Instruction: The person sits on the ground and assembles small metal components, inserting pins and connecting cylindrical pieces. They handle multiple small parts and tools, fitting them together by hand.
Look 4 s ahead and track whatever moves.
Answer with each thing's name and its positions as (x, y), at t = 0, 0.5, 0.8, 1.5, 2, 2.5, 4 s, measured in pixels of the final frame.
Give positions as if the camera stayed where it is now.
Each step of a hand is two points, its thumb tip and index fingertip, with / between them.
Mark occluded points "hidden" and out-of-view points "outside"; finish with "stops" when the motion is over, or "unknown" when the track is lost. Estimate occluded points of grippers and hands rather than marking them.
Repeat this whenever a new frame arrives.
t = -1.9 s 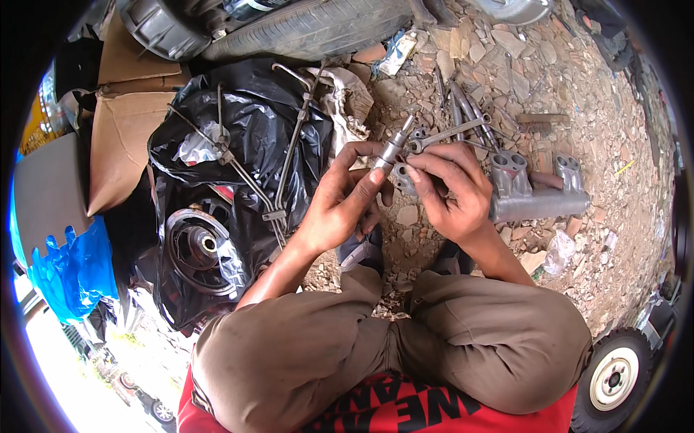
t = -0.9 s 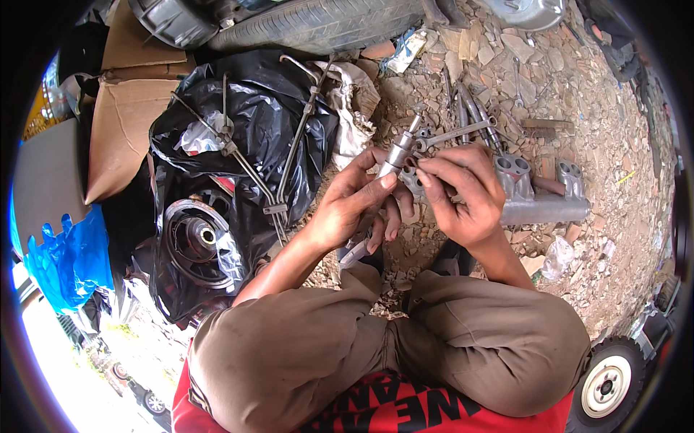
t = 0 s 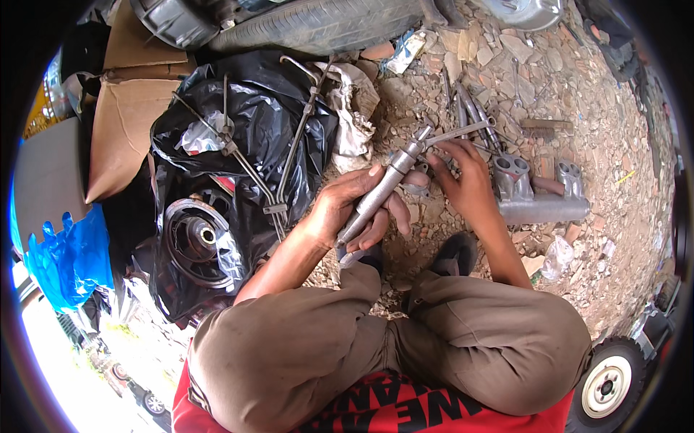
steel cylindrical fuel injector: (384, 187) (424, 203) (423, 213) (385, 170) hidden hidden hidden
left hand: (376, 160)/(418, 180) (429, 235)/(405, 225) (426, 246)/(408, 239) (384, 175)/(389, 173) (392, 168)/(406, 175) (388, 168)/(401, 173) (405, 212)/(401, 209)
right hand: (439, 160)/(443, 148) (462, 133)/(463, 174) (459, 142)/(466, 181) (429, 152)/(426, 158) (447, 157)/(457, 152) (429, 134)/(432, 127) (405, 199)/(401, 197)

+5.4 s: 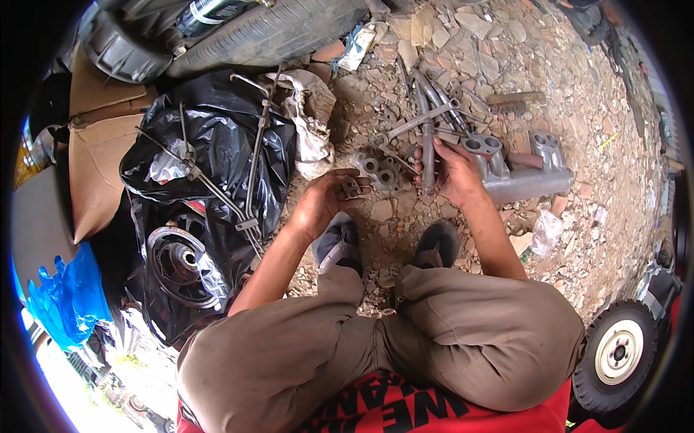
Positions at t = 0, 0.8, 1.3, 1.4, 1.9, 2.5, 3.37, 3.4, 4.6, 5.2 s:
steel cylindrical fuel injector: (428, 160) (399, 166) (401, 171) (400, 173) (401, 179) (402, 180) (328, 195) (325, 192) (291, 170) (290, 171)
small thin-handled wire brush: (398, 159) (398, 159) (398, 159) (398, 159) (398, 159) (398, 159) (403, 160) (403, 159) (359, 172) (367, 173)
left hand: (338, 175)/(357, 173) (338, 174)/(357, 173) (340, 175)/(360, 173) (340, 175)/(361, 173) (341, 176)/(362, 174) (343, 174)/(359, 178) (315, 158)/(328, 183) (310, 157)/(323, 181) (268, 152)/(286, 166) (264, 156)/(287, 166)
right hand: (437, 140)/(420, 139) (395, 174)/(400, 151) (395, 173)/(401, 156) (398, 170)/(400, 157) (401, 166)/(398, 164) (411, 162)/(399, 161) (404, 167)/(404, 159) (406, 167)/(407, 158) (399, 197)/(376, 170) (396, 189)/(385, 172)

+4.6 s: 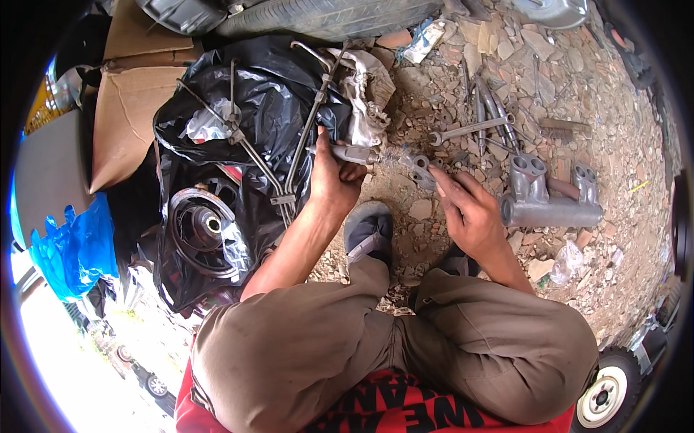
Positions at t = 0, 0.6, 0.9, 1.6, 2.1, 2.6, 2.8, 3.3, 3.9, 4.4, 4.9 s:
steel cylindrical fuel injector: (340, 152) (339, 152) (342, 151) (341, 154) (350, 155) (347, 161) (354, 156) (351, 156) (357, 171) (358, 170) (377, 176)
small thin-handled wire brush: (421, 170) (430, 172) (422, 171) (417, 196) (422, 176) (414, 188) (430, 170) (418, 176) (487, 164) (456, 149) (462, 150)
left hand: (319, 129)/(337, 147) (313, 132)/(337, 146) (316, 130)/(340, 146) (318, 132)/(339, 147) (334, 132)/(346, 147) (331, 134)/(344, 148) (334, 134)/(348, 148) (331, 136)/(348, 146) (356, 145)/(356, 163) (360, 142)/(360, 161) (368, 157)/(362, 181)
right hand: (449, 202)/(434, 170) (450, 193)/(441, 173) (445, 191)/(437, 172) (451, 204)/(438, 183) (450, 198)/(436, 174) (445, 202)/(432, 179) (448, 193)/(442, 175) (445, 195)/(436, 172) (488, 166)/(486, 151) (480, 167)/(485, 149) (465, 192)/(471, 182)

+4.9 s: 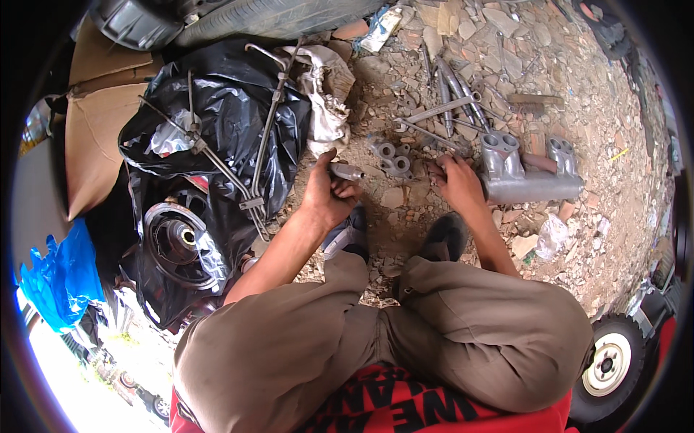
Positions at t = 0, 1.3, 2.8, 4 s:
steel cylindrical fuel injector: (342, 170) (333, 165) (325, 159) (324, 159)
reddish-brown piece of sandpaper: (435, 171) (407, 188) (416, 176) (409, 182)
left hand: (331, 152)/(327, 176) (325, 143)/(326, 165) (315, 140)/(323, 148) (313, 140)/(322, 150)
right hand: (436, 176)/(441, 165) (395, 187)/(396, 172) (396, 182)/(399, 175) (390, 187)/(393, 175)

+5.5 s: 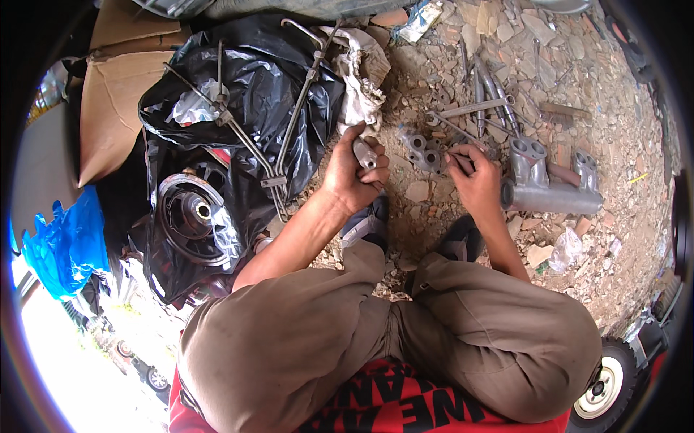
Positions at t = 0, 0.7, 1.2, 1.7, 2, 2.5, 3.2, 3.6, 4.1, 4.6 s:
steel cylindrical fuel injector: (363, 153) (390, 158) (357, 136) (396, 123) stops
small metal clamp with holes: hidden hidden hidden (413, 140) (406, 162) (412, 145) (414, 151) (409, 149) (409, 154) hidden
reddish-brown piece of sandpaper: (462, 163) (457, 168) (454, 171) (455, 165) (455, 161) (455, 155) (427, 138) (414, 133) (411, 131) (403, 136)
left hand: (361, 122)/(363, 143) (369, 125)/(391, 144) (356, 124)/(373, 135) (408, 157)/(401, 143) (407, 165)/(410, 160) (393, 146)/(406, 146) (402, 148)/(420, 133) (401, 145)/(416, 138) (401, 145)/(415, 138) (398, 149)/(409, 144)
right hand: (449, 160)/(453, 153) (394, 188)/(405, 159) (439, 167)/(444, 152) (436, 161)/(429, 175) (454, 154)/(458, 152) (461, 152)/(464, 144) (434, 156)/(433, 125) (423, 167)/(424, 139) (412, 173)/(419, 132) (397, 199)/(408, 133)

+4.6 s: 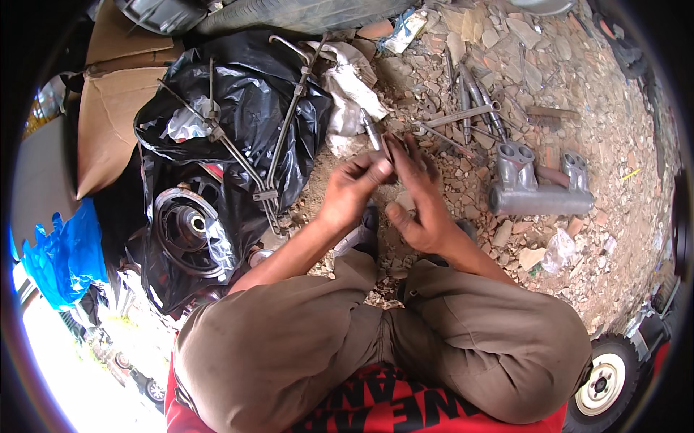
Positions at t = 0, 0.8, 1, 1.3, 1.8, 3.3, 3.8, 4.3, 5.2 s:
reddish-brown piece of sandpaper: (387, 148) (369, 125) (369, 123) (370, 124) (377, 126) (381, 130) (379, 126) (381, 131) (375, 124)
left hand: (384, 161)/(394, 155) (381, 154)/(388, 141) (383, 156)/(390, 144) (374, 146)/(386, 142) (387, 154)/(395, 144) (383, 152)/(392, 140) (387, 156)/(391, 149) (384, 158)/(389, 149) (382, 162)/(391, 152)
right hand: (383, 210)/(392, 145) (383, 196)/(386, 128) (379, 195)/(382, 125) (384, 205)/(382, 135) (390, 213)/(388, 136) (404, 213)/(390, 143) (410, 209)/(394, 140) (411, 210)/(388, 142) (407, 211)/(381, 144)

